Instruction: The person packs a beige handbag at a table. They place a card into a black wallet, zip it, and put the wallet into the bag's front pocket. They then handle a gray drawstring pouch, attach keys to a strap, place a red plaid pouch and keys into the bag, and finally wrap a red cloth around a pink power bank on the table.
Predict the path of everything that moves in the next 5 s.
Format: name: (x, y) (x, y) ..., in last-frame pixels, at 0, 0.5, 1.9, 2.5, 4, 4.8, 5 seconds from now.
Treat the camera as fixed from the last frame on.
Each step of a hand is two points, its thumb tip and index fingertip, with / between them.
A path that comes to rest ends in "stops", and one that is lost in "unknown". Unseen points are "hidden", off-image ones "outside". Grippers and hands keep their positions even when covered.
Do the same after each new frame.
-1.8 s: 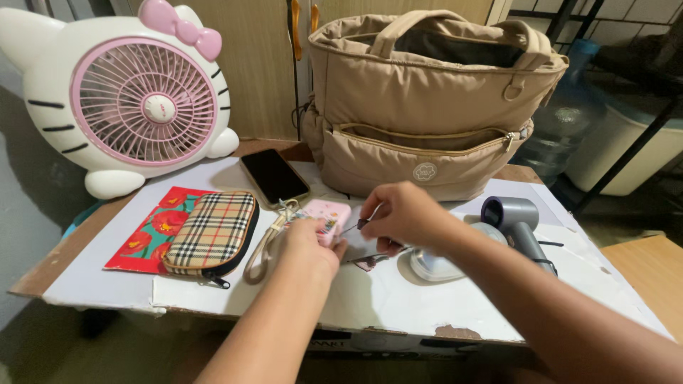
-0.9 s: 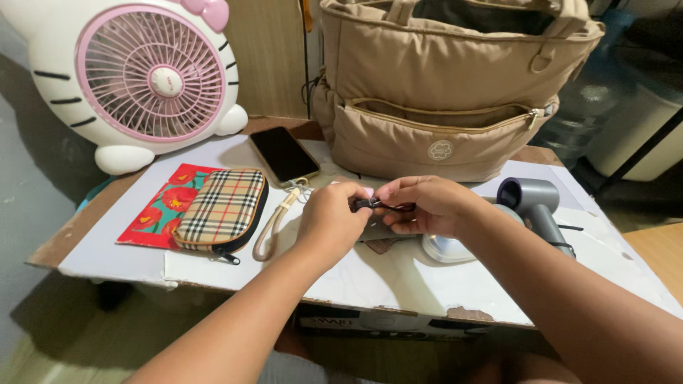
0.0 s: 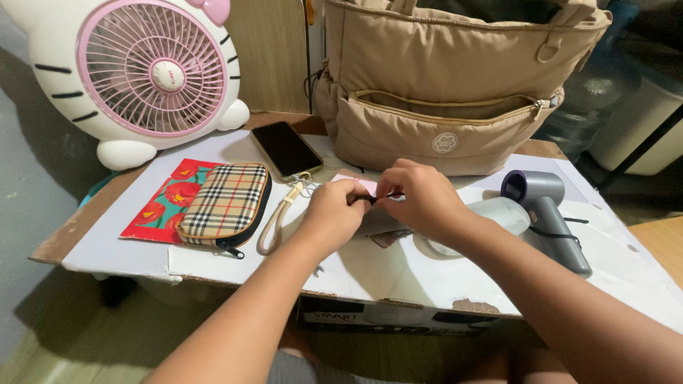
short black cable: (378, 198) (372, 205) (368, 205) (368, 204) (388, 207) (376, 216) (377, 209)
left hand: (367, 204)/(368, 197) (363, 211)/(367, 197) (366, 211)/(370, 198) (363, 212)/(367, 200) (374, 213)/(370, 199) (371, 215)/(366, 207) (370, 219)/(366, 209)
right hand: (385, 205)/(384, 196) (379, 210)/(385, 206) (376, 211)/(387, 224) (375, 209)/(381, 219) (389, 200)/(385, 195) (371, 218)/(387, 216) (392, 205)/(391, 211)

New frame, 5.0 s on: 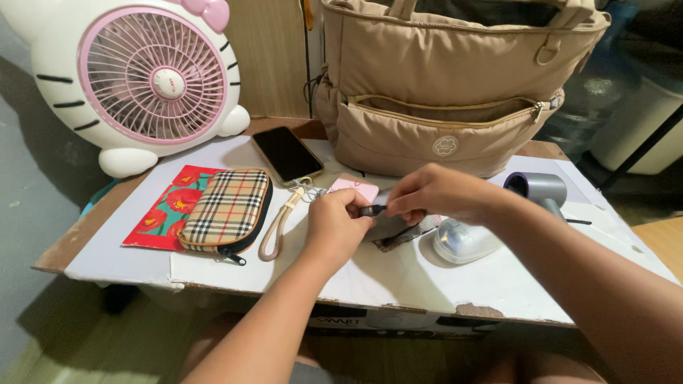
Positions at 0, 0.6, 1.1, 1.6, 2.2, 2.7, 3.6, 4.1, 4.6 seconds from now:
short black cable: (380, 211) (458, 163) (424, 215) (395, 214) (388, 212) (388, 212) (393, 175) (386, 170) (376, 173)
left hand: (372, 221)/(369, 211) (381, 217)/(373, 202) (381, 226)/(372, 214) (380, 228)/(372, 214) (378, 223)/(370, 212) (380, 220)/(370, 213) (375, 198)/(375, 194) (372, 202)/(378, 200) (371, 204)/(377, 202)
right hand: (395, 207)/(394, 213) (453, 144)/(443, 158) (403, 197)/(406, 208) (394, 208)/(399, 205) (384, 207)/(389, 217) (381, 203)/(375, 215) (398, 171)/(406, 166) (385, 172)/(398, 169) (374, 180)/(384, 174)

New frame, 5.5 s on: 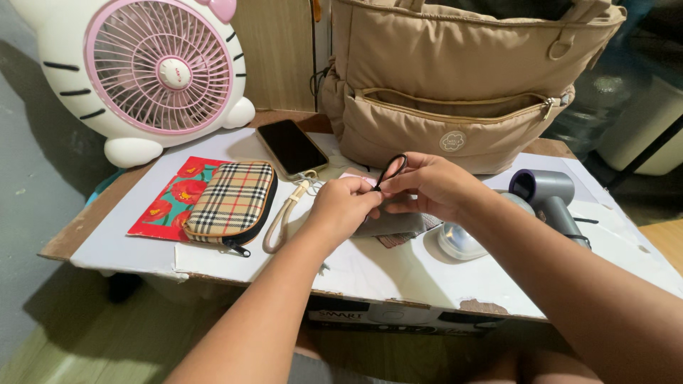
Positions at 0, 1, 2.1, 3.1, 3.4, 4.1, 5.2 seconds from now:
pink power bank: (357, 186) (359, 203) (352, 167) (370, 155) (368, 148) (365, 136) (352, 139)
short black cable: (391, 172) (397, 203) (368, 178) (357, 238) (364, 231) (365, 210) (340, 217)
red plaid cloth: (403, 237) (403, 237) (432, 185) (525, 174) (480, 198) hidden (472, 177)
left hand: (379, 196)/(377, 203) (362, 188)/(363, 181) (332, 146)/(363, 166) (338, 125)/(379, 126) (340, 119)/(380, 123) (324, 113)/(365, 114) (320, 113)/(348, 120)
right hand: (388, 185)/(391, 176) (420, 177)/(418, 174) (432, 166)/(425, 173) (444, 110)/(446, 77) (417, 128)/(410, 98) (452, 134)/(440, 137) (415, 148)/(426, 142)

